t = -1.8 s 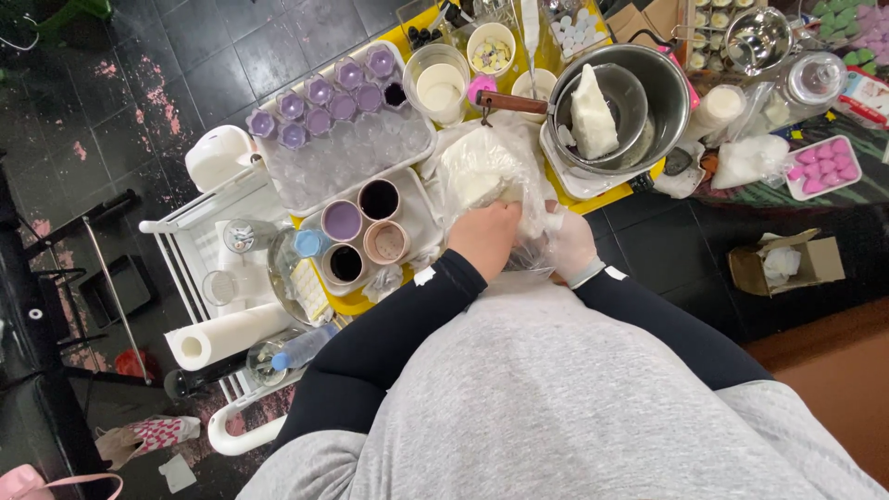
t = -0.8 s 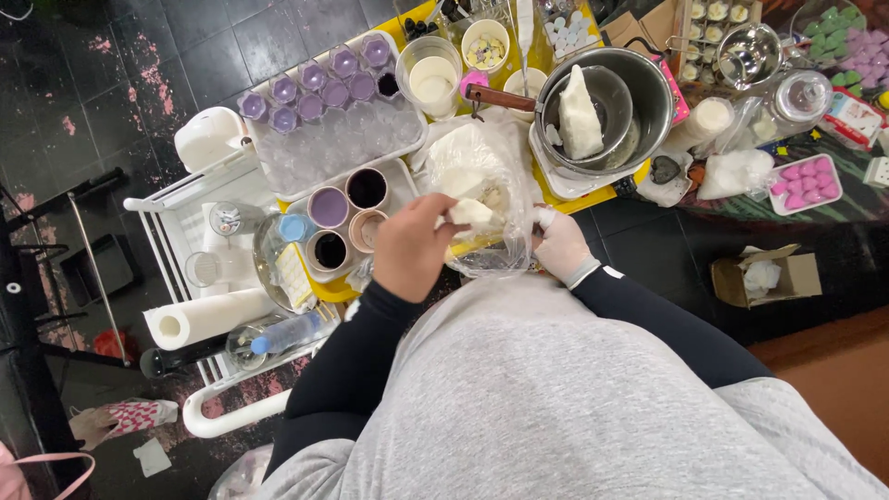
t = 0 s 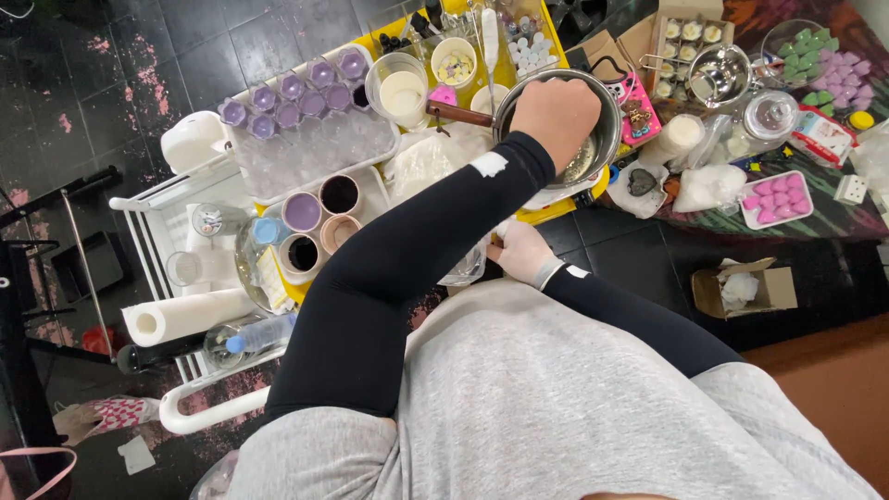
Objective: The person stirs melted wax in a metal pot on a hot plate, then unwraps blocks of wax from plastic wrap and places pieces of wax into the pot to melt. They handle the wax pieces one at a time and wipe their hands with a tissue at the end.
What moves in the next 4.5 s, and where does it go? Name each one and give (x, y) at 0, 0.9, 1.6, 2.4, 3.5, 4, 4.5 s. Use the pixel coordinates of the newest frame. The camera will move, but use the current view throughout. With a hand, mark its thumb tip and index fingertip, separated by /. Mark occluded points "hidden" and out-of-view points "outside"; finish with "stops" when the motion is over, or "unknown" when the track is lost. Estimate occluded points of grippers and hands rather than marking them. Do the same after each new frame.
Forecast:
clear plastic bag of white wax: (433, 178) (444, 185) (439, 178) (438, 180) (460, 212) (445, 177) (439, 175)
small flat white wax piece: (516, 147) (547, 113) stops
left hand: (575, 114)/(575, 116) (446, 223)/(450, 223) (454, 221)/(456, 220) (449, 234)/(456, 221) (501, 148)/(502, 131) (457, 210)/(441, 207) (456, 214)/(452, 210)
right hand: (483, 248)/(487, 243) (482, 238)/(477, 229) (477, 234)/(472, 231) (480, 234)/(475, 229) (482, 237)/(478, 230) stops

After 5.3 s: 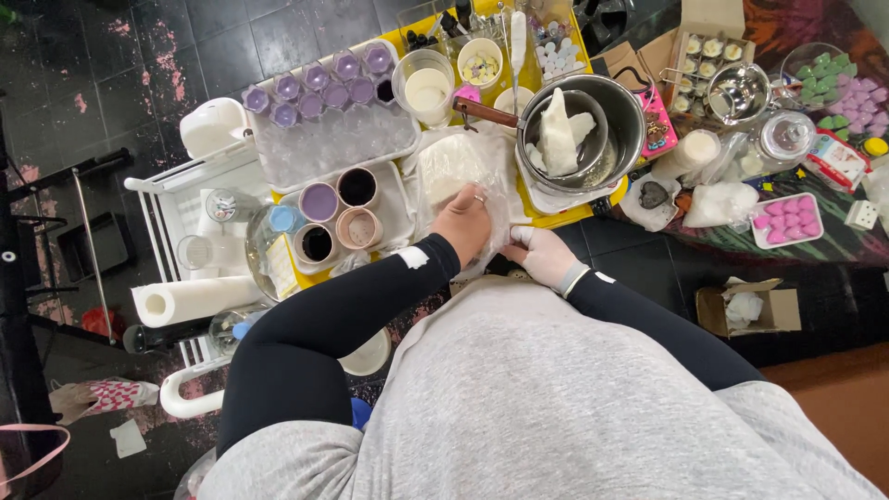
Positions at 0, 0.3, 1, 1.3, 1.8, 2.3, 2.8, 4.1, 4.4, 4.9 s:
clear plastic bag of white wax: (465, 181) (458, 185) (454, 197) (419, 186) stops
squarish white wax chunk: hidden hidden (456, 222) (453, 221) (445, 216) (443, 217) (445, 221) (523, 104) (541, 96) (545, 118)
left hand: (474, 222)/(470, 211) (458, 229)/(463, 217) (453, 235)/(436, 210) (452, 235)/(432, 208) (441, 228)/(426, 203) (437, 230)/(425, 209) (439, 232)/(427, 211) (531, 122)/(511, 96) (548, 114)/(522, 86) (547, 131)/(534, 108)
right hand: (502, 250)/(500, 249) (507, 246)/(501, 245) (500, 252)/(507, 249) (515, 263)/(525, 254) (537, 123)/(568, 127) (528, 119)/(554, 122) (519, 123)/(551, 123) (540, 146)/(569, 122) (544, 149)/(572, 126) (547, 147)/(578, 120)

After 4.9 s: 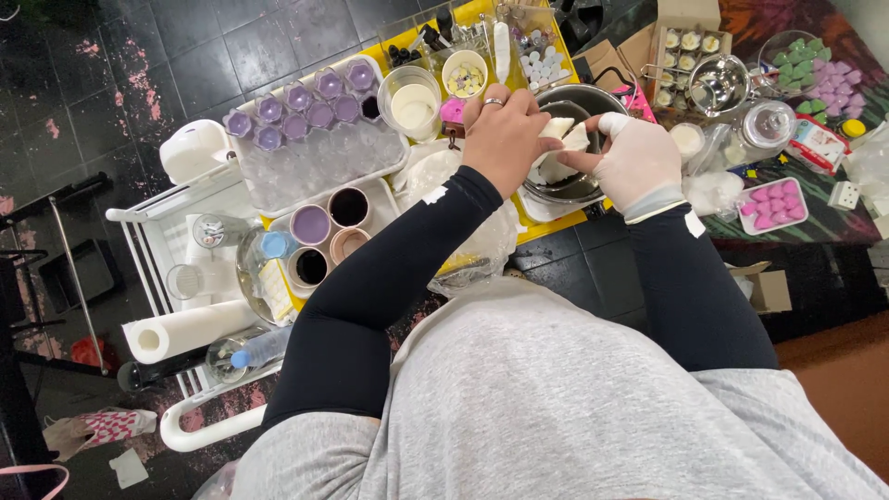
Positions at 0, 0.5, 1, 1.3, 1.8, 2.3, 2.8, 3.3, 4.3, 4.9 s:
clear plastic bag of white wax: (472, 233) (472, 233) (472, 233) (472, 233) (472, 233) (422, 238) (439, 226) (458, 202) (473, 201) (466, 196)
squarish white wax chunk: (554, 132) (539, 146) stops
left hand: (557, 145)/(542, 122) (523, 143)/(512, 128) (494, 186)/(489, 168) (489, 197)/(484, 177) (446, 205)/(466, 199) (441, 267)/(451, 256) (472, 243)/(471, 243) (494, 237)/(490, 233) (487, 241)/(489, 238) (481, 245)/(479, 241)
right hand: (558, 161)/(587, 132) (547, 156)/(580, 123) (546, 156)/(581, 132) (545, 162)/(577, 126) (570, 172)/(589, 149) (498, 281)/(467, 268) (518, 276)/(521, 264) (514, 283)/(520, 274) (532, 284)/(537, 277) (541, 279)/(545, 254)

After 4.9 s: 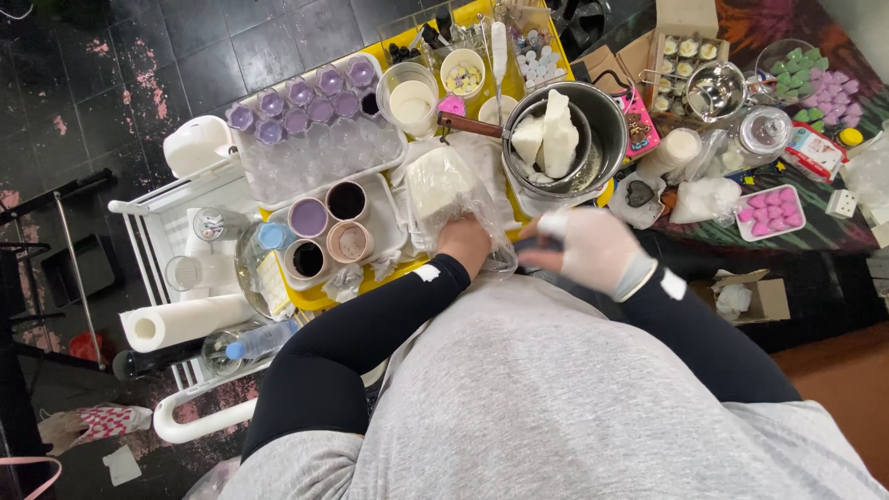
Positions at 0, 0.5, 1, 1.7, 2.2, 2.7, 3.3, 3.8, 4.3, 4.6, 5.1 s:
clear plastic bag of white wax: (454, 190) (448, 194) (448, 198) (446, 199) (446, 197) (438, 198) (438, 198) (440, 201) (451, 189) (453, 191) (457, 192)
small white wax lump: hidden hidden hidden hidden hidden (526, 171) (551, 177) stops
left hand: (472, 241)/(470, 237) (473, 242)/(470, 236) (471, 244)/(469, 239) (469, 241)/(469, 234) (464, 240)/(471, 224) (530, 178)/(527, 159) (475, 204)/(468, 187) (458, 247)/(475, 226) (490, 228)/(489, 230) (490, 236)/(487, 235) (489, 241)/(484, 242)
right hand: (520, 270)/(526, 246) (545, 148)/(589, 127) (549, 157)/(580, 127) (554, 165)/(574, 130) (554, 163)/(570, 123) (561, 156)/(573, 122) (559, 198)/(561, 178) (531, 277)/(517, 270) (531, 275)/(515, 270) (521, 282)/(514, 275) (525, 280)/(518, 274)

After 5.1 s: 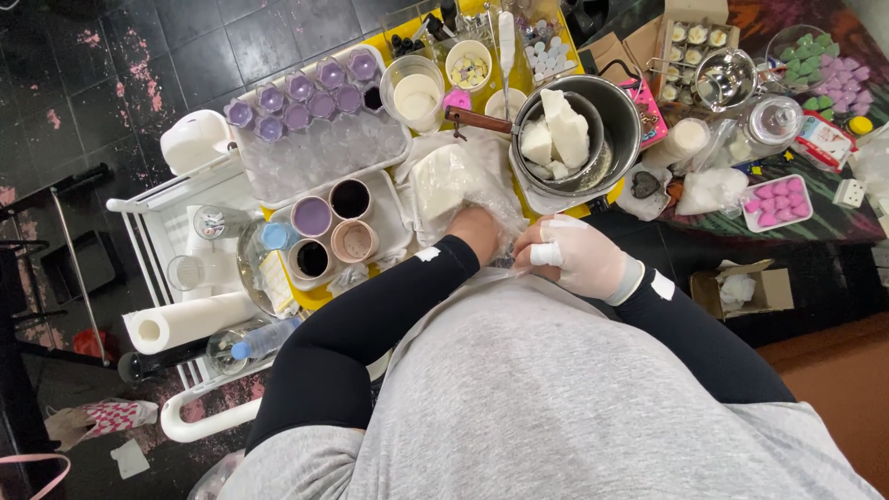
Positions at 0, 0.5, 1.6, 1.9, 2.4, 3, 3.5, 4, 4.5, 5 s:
clear plastic bag of white wax: (460, 186) (458, 186) (459, 184) (454, 191) (453, 190) (466, 187) (443, 200) (412, 202) (365, 197) (379, 199)
left hand: (490, 235)/(485, 236) (490, 238)/(487, 234) (485, 239)/(485, 238) (455, 236)/(459, 225) (549, 166)/(560, 152) (492, 228)/(486, 220) (464, 247)/(459, 238) (408, 223)/(410, 195) (392, 217)/(362, 151) (408, 172)/(402, 140)
right hand: (530, 273)/(523, 268) (522, 276)/(523, 268) (524, 273)/(522, 267) (532, 268)/(525, 266) (529, 270)/(526, 266) (534, 271)/(530, 267) (518, 261)/(509, 257) (496, 223)/(499, 219) (434, 160)/(432, 160) (381, 245)/(372, 229)

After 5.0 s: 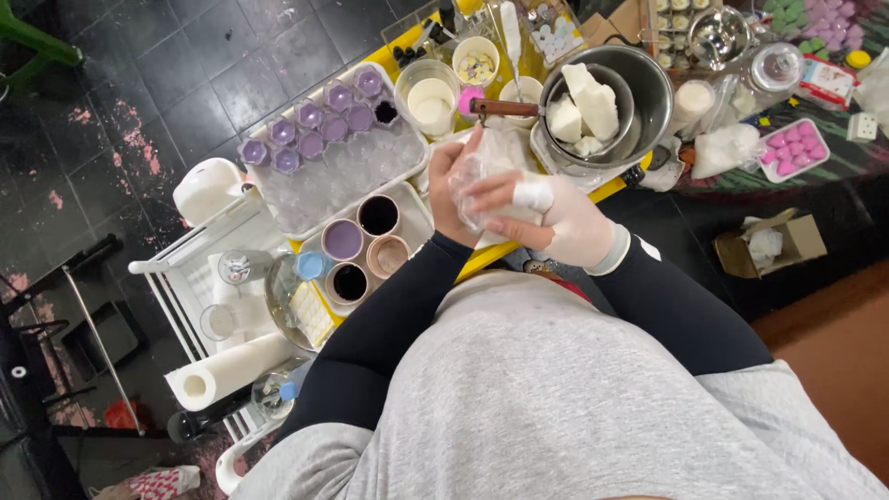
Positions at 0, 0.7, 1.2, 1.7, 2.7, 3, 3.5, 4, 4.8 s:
clear plastic bag of white wax: (495, 181) (468, 209) (636, 204) (767, 119) (693, 93) (702, 67) (702, 65) (721, 50) (781, 69)
left hand: (474, 163)/(459, 135) (417, 175)/(444, 164) (694, 128)/(710, 146) (831, 22)/outside (652, 96)/(645, 82) (647, 97)/(640, 85) (656, 99)/(650, 89) (656, 104)/(649, 95) (652, 113)/(651, 107)
right hand: (492, 229)/(478, 215) (553, 216)/(547, 207) (654, 164)/(626, 195) (786, 93)/(780, 77) (692, 90)/(696, 101) (687, 69)/(683, 86) (676, 79)/(683, 85) (677, 83)/(684, 67) (728, 88)/(723, 87)

